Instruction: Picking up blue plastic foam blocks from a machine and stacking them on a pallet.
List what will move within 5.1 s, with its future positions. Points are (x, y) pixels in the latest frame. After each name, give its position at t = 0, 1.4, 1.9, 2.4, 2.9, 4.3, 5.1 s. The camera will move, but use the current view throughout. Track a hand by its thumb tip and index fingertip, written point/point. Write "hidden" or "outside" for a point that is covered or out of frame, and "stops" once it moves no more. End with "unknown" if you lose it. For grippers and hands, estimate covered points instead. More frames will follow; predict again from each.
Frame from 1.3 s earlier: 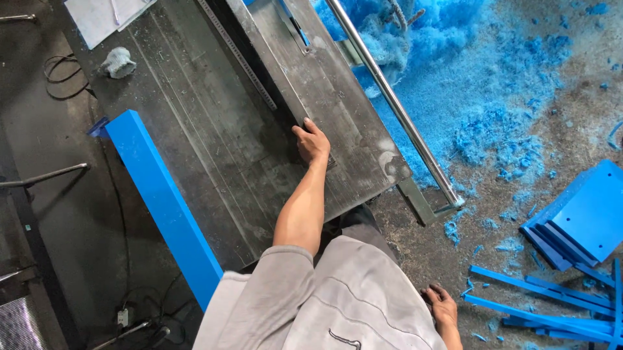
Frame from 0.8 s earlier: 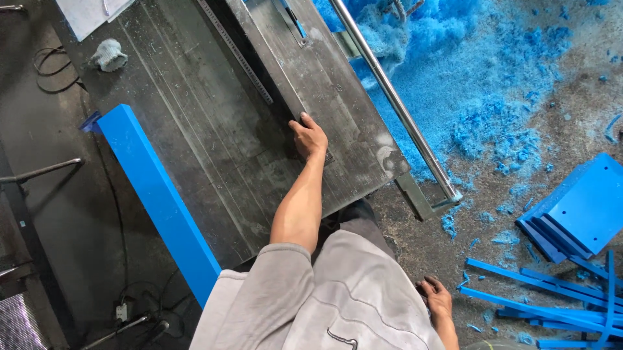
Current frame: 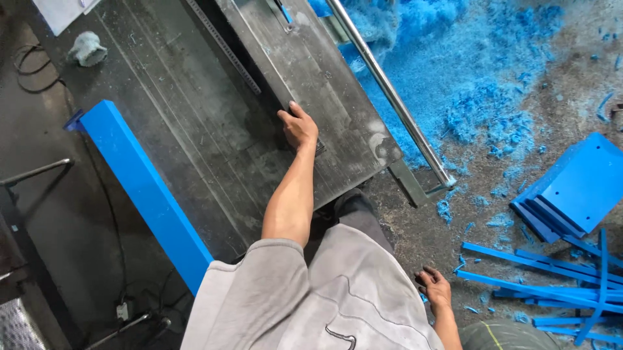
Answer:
left hand: (293, 102)/(287, 112) (288, 101)/(280, 108) (297, 101)/(292, 111) (292, 104)/(288, 110) (291, 104)/(288, 109) (290, 99)/(289, 108) (283, 71)/(258, 58)
right hand: (421, 272)/(422, 266) (403, 283)/(406, 278) (396, 220)/(396, 215) (340, 151)/(341, 144) (325, 149)/(327, 144) (314, 85)/(310, 79) (302, 83)/(296, 70)

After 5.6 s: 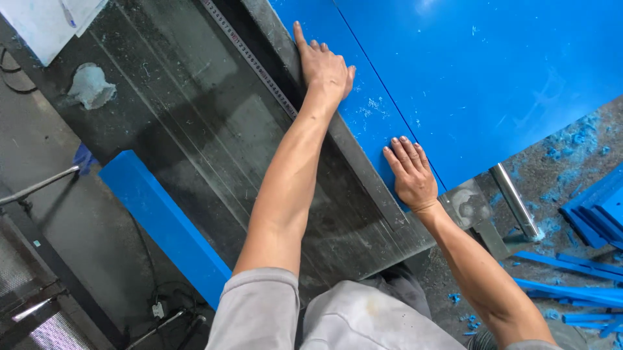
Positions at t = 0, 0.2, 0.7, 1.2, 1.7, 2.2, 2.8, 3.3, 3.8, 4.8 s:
long blue plastic strip: (355, 92) (359, 102) (365, 120) (391, 158) (428, 220) (511, 328) (292, 314) (188, 291) (204, 286) (188, 253)
left hand: (349, 68)/(328, 54) (361, 77)/(336, 72) (389, 114)/(356, 105) (419, 159)/(383, 144) (463, 249)/(427, 225) (481, 279)/(475, 262) (266, 288)/(265, 270) (184, 270)/(168, 258) (226, 321)/(229, 310) (212, 305)/(217, 296)
right hand: (400, 164)/(387, 147) (403, 173)/(391, 157) (418, 201)/(406, 185) (441, 239)/(429, 222) (482, 293)/(494, 279) outside/(545, 344) outside/(414, 344) outside/(257, 336) outside/(267, 321) (328, 335)/(334, 316)

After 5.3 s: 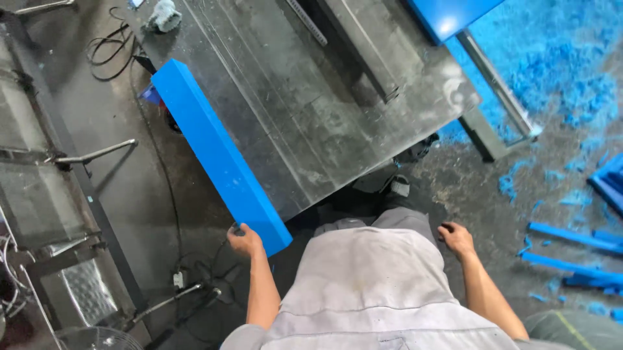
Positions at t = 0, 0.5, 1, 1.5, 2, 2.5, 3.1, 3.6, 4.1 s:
left hand: (243, 223)/(235, 226) (305, 184)/(290, 182) (302, 155)/(284, 166) stops
right hand: (438, 225)/(442, 220) (461, 130)/(448, 138) (458, 106)/(448, 130) (457, 104)/(450, 127) (456, 103)/(453, 120) stops

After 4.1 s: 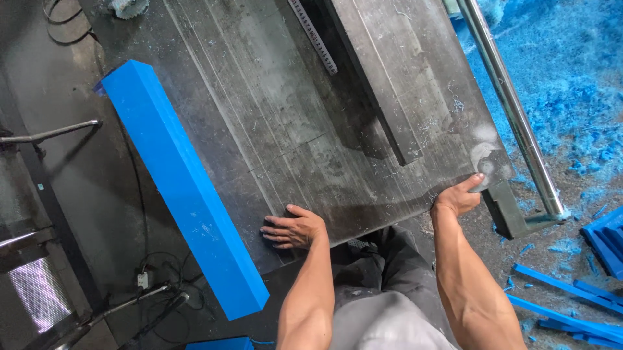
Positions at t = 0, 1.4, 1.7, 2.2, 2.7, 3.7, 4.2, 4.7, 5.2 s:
right hand: (480, 173)/(467, 186) (482, 175)/(479, 179) (482, 175)/(479, 179) (482, 175)/(485, 180) (482, 175)/(473, 181) (478, 173)/(460, 188) stops

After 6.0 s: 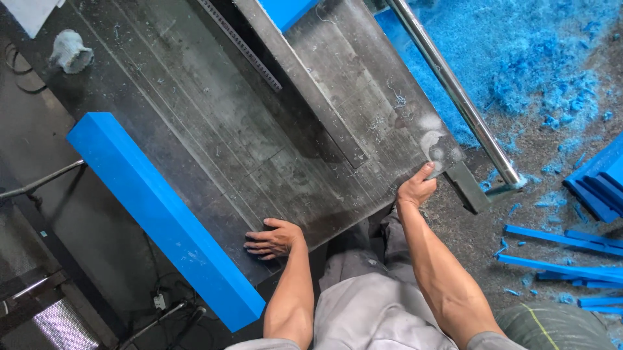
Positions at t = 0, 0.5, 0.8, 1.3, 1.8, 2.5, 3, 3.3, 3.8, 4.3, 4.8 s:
long blue plastic strip: (284, 10) (284, 10) (284, 10) (284, 10) (284, 10) (284, 10) outside (291, 4) (293, 34) (354, 126) (414, 211)
left hand: (266, 220)/(245, 236) (266, 220)/(245, 235) (267, 219)/(246, 235) (266, 220)/(246, 235) (267, 220)/(245, 235) (270, 207)/(244, 222) (327, 39)/(310, 14) (334, 41)/(310, 31) (363, 87)/(336, 75) (416, 164)/(386, 150) (431, 203)/(402, 175)
right hand: (430, 162)/(421, 174) (431, 161)/(422, 173) (430, 161)/(421, 172) (431, 161)/(422, 172) (431, 163)/(422, 171) (382, 115)/(381, 104) (347, 96)/(333, 79) (358, 115)/(345, 98) (379, 148)/(364, 131) (428, 212)/(428, 197) (456, 241)/(471, 236)

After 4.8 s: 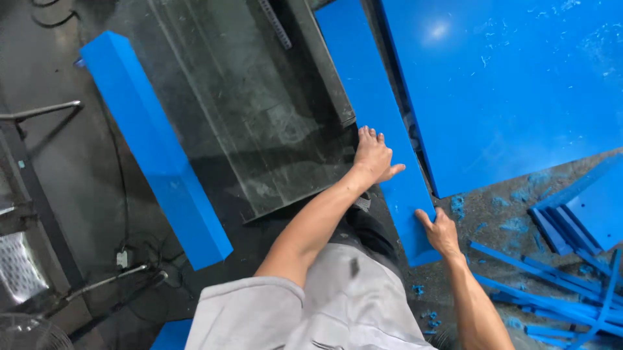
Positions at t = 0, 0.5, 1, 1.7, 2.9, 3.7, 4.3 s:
long blue plastic strip: (380, 134) (419, 241) (224, 239) (53, 193) (110, 137) (184, 219) (245, 287)
stack of blue plastic strips: (163, 149) (163, 149) (163, 149) (163, 149) (160, 143) (217, 227) (246, 263)
left hand: (401, 169)/(381, 142) (419, 203)/(401, 195) (245, 196)/(242, 192) (138, 168)/(118, 149) (84, 33)/(81, 23) (119, 105)/(133, 124) (132, 143)/(149, 159)
right hand: (418, 215)/(432, 215) (471, 300)/(463, 285) (353, 288)/(368, 272) (182, 236)/(192, 220) (231, 267)/(237, 262) (304, 313)/(307, 302) (335, 330)/(330, 320)

